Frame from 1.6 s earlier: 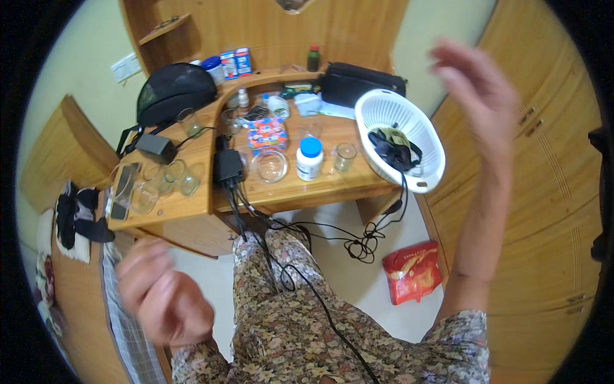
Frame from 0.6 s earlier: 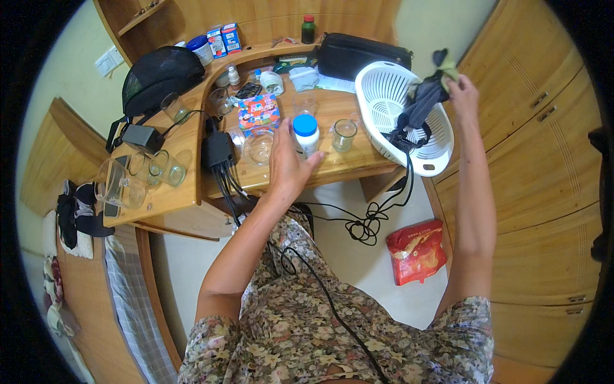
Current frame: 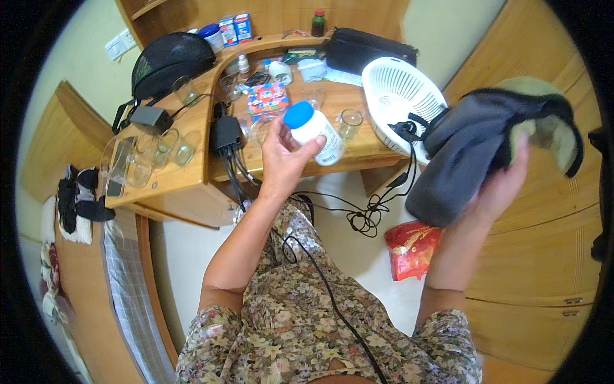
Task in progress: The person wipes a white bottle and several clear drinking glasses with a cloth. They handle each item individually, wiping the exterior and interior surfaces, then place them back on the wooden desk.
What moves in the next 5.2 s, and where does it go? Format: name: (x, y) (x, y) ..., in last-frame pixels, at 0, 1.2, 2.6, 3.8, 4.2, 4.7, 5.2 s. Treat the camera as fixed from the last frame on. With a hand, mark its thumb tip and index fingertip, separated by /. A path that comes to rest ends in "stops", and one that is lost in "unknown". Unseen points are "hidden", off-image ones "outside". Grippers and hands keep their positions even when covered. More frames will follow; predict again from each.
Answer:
white bottle with blue cap: (315, 133) (289, 206) (262, 178) (296, 176) (298, 176) (301, 178) (261, 198)
green and grey cloth: (489, 144) (277, 171) (293, 214) (310, 224) (312, 224) (314, 225) (301, 218)
left hand: (322, 141)/(300, 112) (301, 225)/(288, 188) (261, 196)/(237, 160) (133, 162)/(118, 148) (136, 159)/(116, 146) (105, 162)/(94, 161) (278, 229)/(256, 173)
right hand: (514, 136)/(508, 114) (278, 167)/(269, 156) (298, 167)/(267, 164) (323, 180)/(280, 173) (321, 179)/(278, 175) (325, 183)/(283, 179) (291, 201)/(268, 180)

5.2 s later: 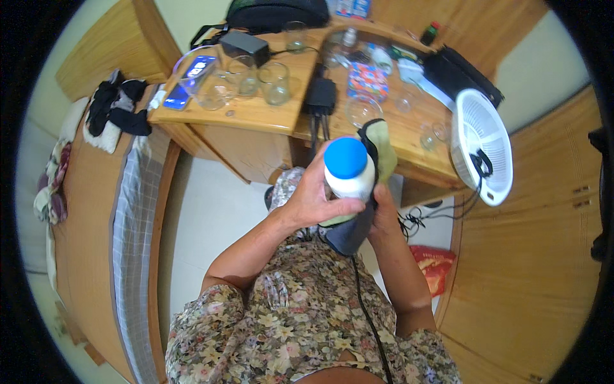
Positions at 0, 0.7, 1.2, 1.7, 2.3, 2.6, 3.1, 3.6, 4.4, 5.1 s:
white bottle with blue cap: (348, 170) (344, 184) (349, 174) (338, 157) (348, 171) (343, 164) (346, 170) (348, 168) (331, 147) (354, 194)
green and grey cloth: (363, 204) (363, 151) (367, 156) (372, 175) (369, 179) (365, 172) (368, 175) (368, 176) (346, 203) (376, 167)
left hand: (363, 206)/(353, 144) (352, 195)/(349, 164) (366, 203)/(353, 157) (325, 150)/(348, 144) (324, 152)/(354, 151) (318, 144)/(345, 145) (317, 143)/(347, 145) (323, 141)/(353, 144) (316, 139)/(330, 131) (359, 200)/(360, 174)
right hand: (381, 184)/(352, 155) (357, 172)/(361, 152) (382, 155)/(356, 147) (335, 205)/(353, 165) (376, 155)/(361, 148) (342, 184)/(357, 154) (369, 164)/(355, 156) (377, 162)/(357, 150) (353, 193)/(342, 197) (379, 165)/(366, 160)

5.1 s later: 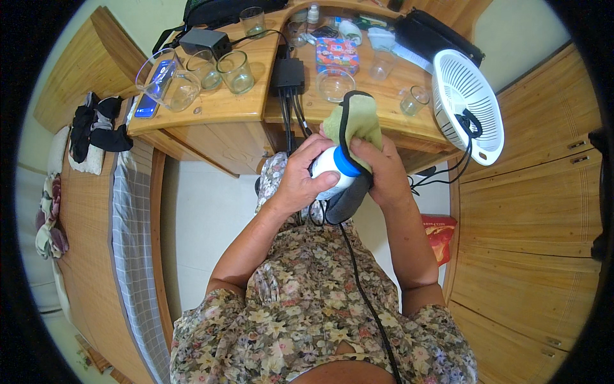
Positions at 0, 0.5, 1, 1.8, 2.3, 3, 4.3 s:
white bottle with blue cap: (335, 171) (314, 136) (313, 134) (323, 144) (328, 144) (386, 106) (377, 82)
green and grey cloth: (353, 139) (346, 151) (355, 154) (351, 143) (353, 154) (403, 195) (386, 209)
left hand: (339, 177)/(339, 149) (284, 122)/(317, 117) (273, 114)/(319, 112) (291, 123)/(325, 123) (299, 122)/(326, 117) (400, 122)/(385, 89) (386, 97)/(362, 63)
right hand: (356, 137)/(342, 134) (334, 157)/(333, 138) (324, 163)/(336, 139) (334, 146)/(335, 132) (345, 159)/(337, 142) (432, 178)/(415, 167) (362, 207)/(379, 181)

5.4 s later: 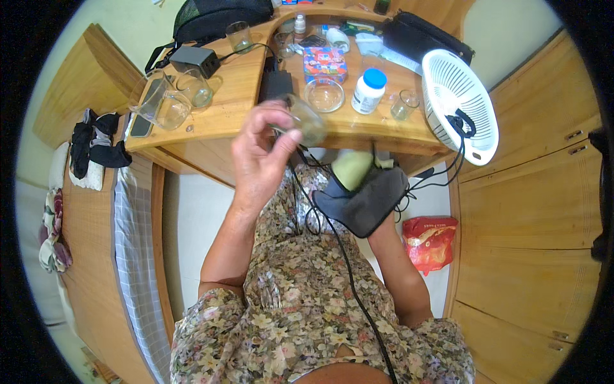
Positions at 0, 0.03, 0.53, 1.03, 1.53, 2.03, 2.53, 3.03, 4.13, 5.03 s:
green and grey cloth: (363, 192) (359, 189) (358, 183) (358, 188) (361, 197) (353, 189) (354, 185) (355, 176) (357, 176) (364, 169)
clear drinking glass: (302, 121) (314, 130) (336, 158) (337, 169) (343, 177) (330, 161) (338, 168) (323, 165) (329, 167) (331, 177)
left hand: (298, 136)/(288, 126) (307, 143)/(297, 132) (346, 176)/(330, 135) (352, 196)/(349, 146) (356, 204)/(355, 159) (347, 183)/(334, 145) (348, 183)/(339, 151) (324, 179)/(322, 147) (334, 171)/(324, 157) (336, 197)/(330, 154)
right hand: (324, 198)/(342, 171) (322, 195)/(337, 168) (355, 153)/(333, 149) (348, 159)/(330, 154) (325, 175)/(315, 165) (359, 158)/(331, 155) (351, 154)/(333, 153) (347, 164)/(344, 154) (339, 173)/(345, 156) (339, 178)/(340, 162)

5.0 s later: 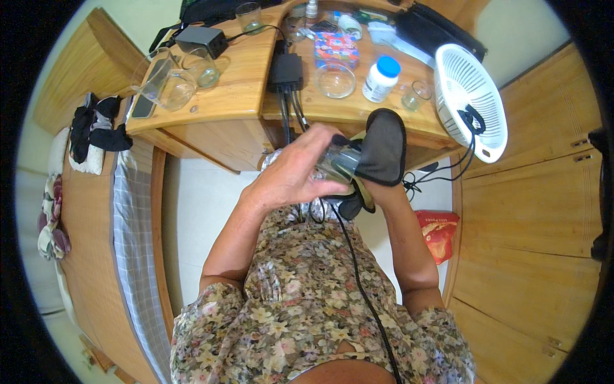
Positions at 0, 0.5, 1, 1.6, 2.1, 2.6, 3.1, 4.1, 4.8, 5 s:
green and grey cloth: (372, 158) (364, 180) (369, 184) (368, 187) (367, 189) (365, 190) (363, 190) (359, 170) (365, 145) (365, 153)
clear drinking glass: (339, 165) (287, 97) (250, 40) (246, 41) stops
clear drinking glass: (201, 68) (201, 68) (201, 68) (201, 68) (201, 68) (201, 68) (196, 69) (296, 102) (340, 149) (343, 157)
left hand: (343, 186)/(340, 141) (314, 114)/(285, 83) (267, 41)/(236, 34) (261, 37)/(226, 36) (261, 38)/(222, 36) (265, 43)/(220, 34) (229, 63)/(197, 53) (293, 126)/(292, 119) (331, 184)/(349, 162) (338, 177)/(338, 129)
right hand: (346, 166)/(348, 150) (374, 153)/(366, 145) (377, 165)/(374, 154) (386, 170)/(371, 157) (387, 171)/(371, 158) (391, 175)/(368, 159) (388, 176)/(368, 160) (378, 139)/(352, 132) (344, 157)/(339, 147) (339, 158)/(336, 147)

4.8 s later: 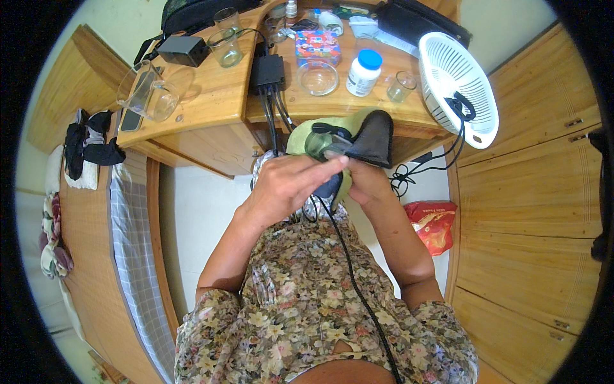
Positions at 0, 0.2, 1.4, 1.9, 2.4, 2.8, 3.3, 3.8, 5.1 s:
green and grey cloth: (352, 140) (353, 148) (346, 169) (355, 159) (358, 155) (356, 157) (354, 159) (358, 155) (358, 155)
clear drinking glass: (326, 146) (331, 154) (328, 160) (330, 156) (327, 160) (328, 157) (331, 156) (326, 159) (330, 155)
left hand: (319, 181)/(335, 159) (325, 174)/(322, 126) (327, 180)/(327, 138) (323, 165)/(323, 136) (315, 154)/(316, 140) (310, 164)/(317, 128) (318, 167)/(320, 132) (320, 161)/(321, 136) (328, 169)/(325, 133)
right hand: (331, 153)/(326, 144) (327, 155)/(323, 144) (322, 164)/(326, 147) (328, 158)/(335, 139) (327, 163)/(337, 137) (330, 158)/(337, 138) (329, 159)/(336, 140) (331, 158)/(339, 135) (330, 154)/(336, 134)

